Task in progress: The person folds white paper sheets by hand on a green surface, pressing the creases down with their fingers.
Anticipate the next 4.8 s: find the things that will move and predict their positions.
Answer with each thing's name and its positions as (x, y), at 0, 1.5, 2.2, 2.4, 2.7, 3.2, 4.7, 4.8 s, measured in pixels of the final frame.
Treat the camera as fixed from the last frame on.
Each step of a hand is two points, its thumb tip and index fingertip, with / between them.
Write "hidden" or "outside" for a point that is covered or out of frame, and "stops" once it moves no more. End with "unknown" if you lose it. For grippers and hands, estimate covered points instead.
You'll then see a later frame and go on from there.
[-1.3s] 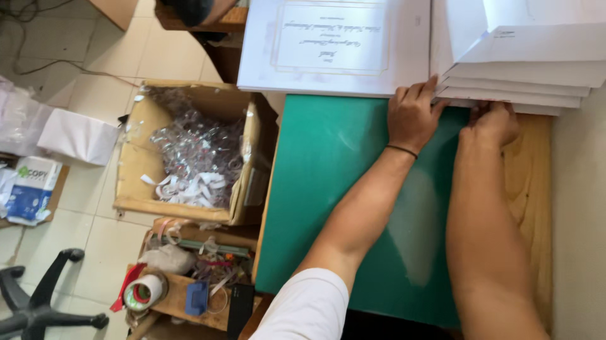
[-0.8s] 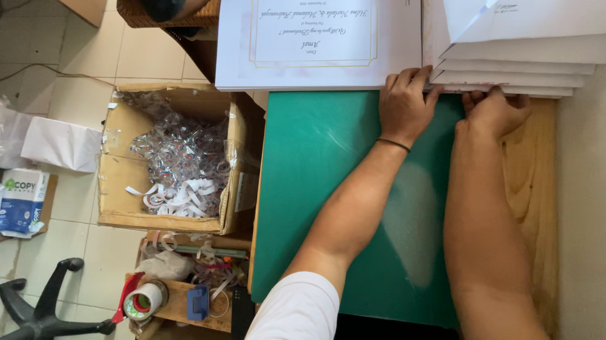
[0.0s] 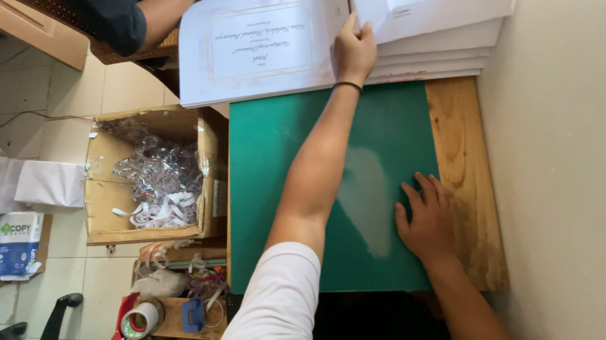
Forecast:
round translucent plastic disc: hidden (404, 258) hidden hidden hidden hidden (364, 245) (367, 245)
left hand: (366, 22)/(352, 13) outside outside outside (215, 312)/(217, 310) (204, 302)/(202, 296) (321, 229)/(319, 222) (320, 229)/(319, 223)
right hand: (399, 207)/(406, 187) outside outside outside (341, 306)/(334, 292) (438, 246)/(435, 237) (366, 238)/(369, 231) (368, 236)/(370, 227)

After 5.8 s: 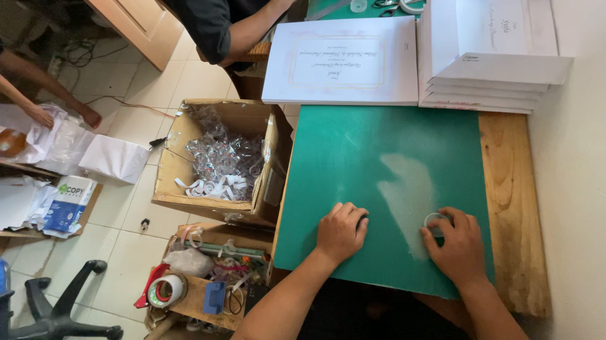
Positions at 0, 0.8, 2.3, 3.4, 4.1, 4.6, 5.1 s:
round translucent plastic disc: (437, 225) (417, 233) stops
left hand: (365, 220)/(365, 215) (372, 229)/(372, 221) (375, 235)/(375, 227) stops
right hand: (424, 231)/(432, 227) (408, 244)/(413, 235) stops

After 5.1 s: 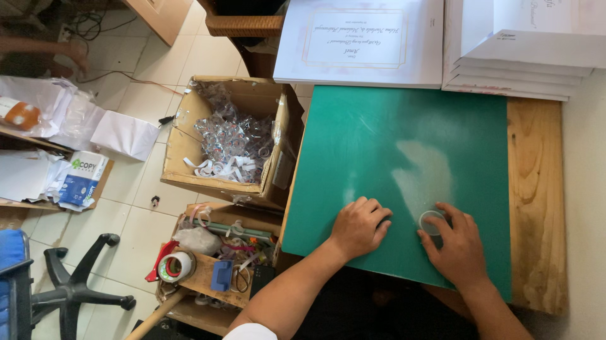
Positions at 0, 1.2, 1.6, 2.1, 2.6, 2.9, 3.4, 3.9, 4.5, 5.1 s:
white printed paper bag: hidden hidden hidden (345, 92) (350, 276) (352, 276) (369, 281) (380, 280) (379, 271) (377, 275)
round translucent plastic disc: (433, 222) (465, 213) (481, 215) (482, 219) (489, 227) stops
left hand: (388, 223)/(387, 215) (386, 222)/(387, 215) (384, 218)/(386, 209) (359, 128)/(361, 126) (395, 254)/(385, 227) (364, 249)/(366, 220) (382, 233)/(379, 195) (372, 230)/(397, 194) (386, 229)/(395, 194) (405, 213)/(401, 210)
right hand: (421, 234)/(428, 221) (451, 219)/(460, 211) (467, 218)/(485, 209) (470, 221)/(498, 203) (398, 265)/(397, 213) (389, 266)/(413, 204) (401, 255)/(398, 237) (384, 246)/(392, 226) (419, 230)/(405, 209) (406, 236)/(404, 205)

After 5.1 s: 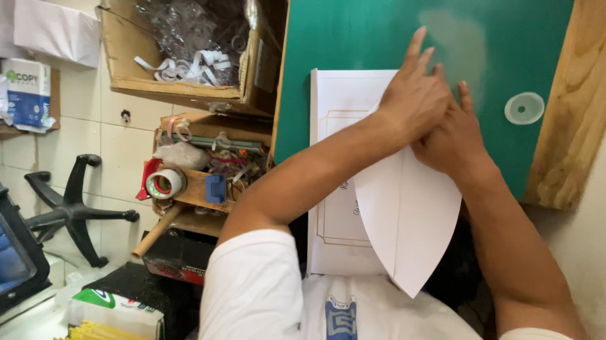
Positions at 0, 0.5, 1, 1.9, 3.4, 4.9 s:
white printed paper bag: (386, 179) (387, 185) (405, 170) (411, 191) (407, 186) (411, 121)
round translucent plastic disc: (524, 109) (524, 109) (524, 109) (524, 109) (524, 109) (528, 139)
left hand: (423, 105)/(417, 102) (348, 168)/(348, 137) (330, 189)/(329, 164) (365, 121)/(398, 76) (325, 175)/(327, 140) (377, 140)/(327, 91)
right hand: (423, 132)/(422, 95) (455, 192)/(472, 147) (403, 112)/(415, 72) (377, 148)/(380, 133) (406, 146)/(398, 106) (518, 147)/(519, 144)

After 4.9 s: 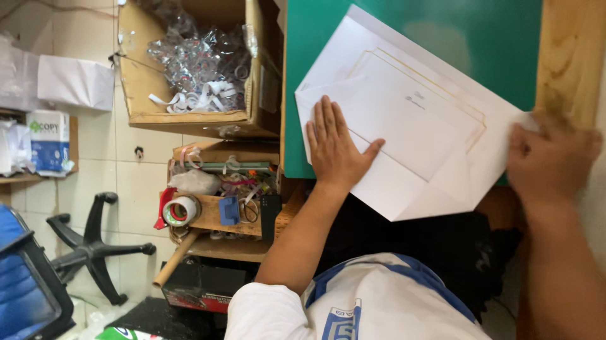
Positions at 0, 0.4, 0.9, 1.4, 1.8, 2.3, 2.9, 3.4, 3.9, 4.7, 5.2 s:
white printed paper bag: (412, 121) (410, 118) (424, 83) (420, 85) (422, 90) (413, 102) (368, 125) (416, 165) (411, 161) (409, 162) (411, 166)
round translucent plastic disc: (526, 125) (575, 117) (575, 117) (575, 117) (575, 117) (575, 117) (575, 117) (575, 117) (575, 117) (575, 117) (500, 136)
left hand: (382, 141)/(330, 102) (377, 141)/(321, 111) (361, 139)/(338, 144) (361, 135)/(335, 143) (359, 145)/(353, 130) (340, 144)/(273, 124) (419, 197)/(411, 176) (340, 160)/(328, 160) (351, 149)/(327, 159) (361, 152)/(294, 127) (361, 140)/(380, 120)
right hand: (518, 133)/(519, 130) (443, 199)/(450, 173) (465, 139)/(482, 143) (465, 139)/(483, 147) (469, 143)/(473, 138) (484, 143)/(533, 110) (422, 170)/(424, 167) (462, 148)/(476, 146) (457, 140)/(479, 149) (459, 139)/(503, 108) (574, 116)/(577, 101)

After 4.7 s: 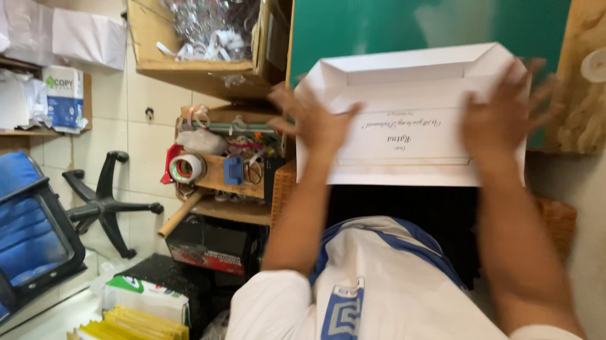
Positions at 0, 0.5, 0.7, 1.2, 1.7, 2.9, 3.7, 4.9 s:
white printed paper bag: (412, 117) (413, 121) (454, 64) (437, 49) (443, 51) (430, 101) (386, 135) (350, 120)
round translucent plastic disc: (595, 66) (508, 86) (476, 93) hidden hidden (538, 60) (592, 22) (540, 75)
left hand: (363, 104)/(298, 76) (365, 93)/(385, 71) (398, 96)/(388, 77) (399, 78)/(394, 18) (405, 70)/(406, 12) (404, 37)/outside (404, 76)/(385, 5) (391, 48)/(398, 4)
right hand: (465, 95)/(515, 63) (590, 76)/(595, 60) (473, 98)/(472, 84) (418, 5)/outside (408, 155)/(404, 132) (501, 90)/(512, 70) (385, 92)/(395, 35) (537, 99)/(541, 87)

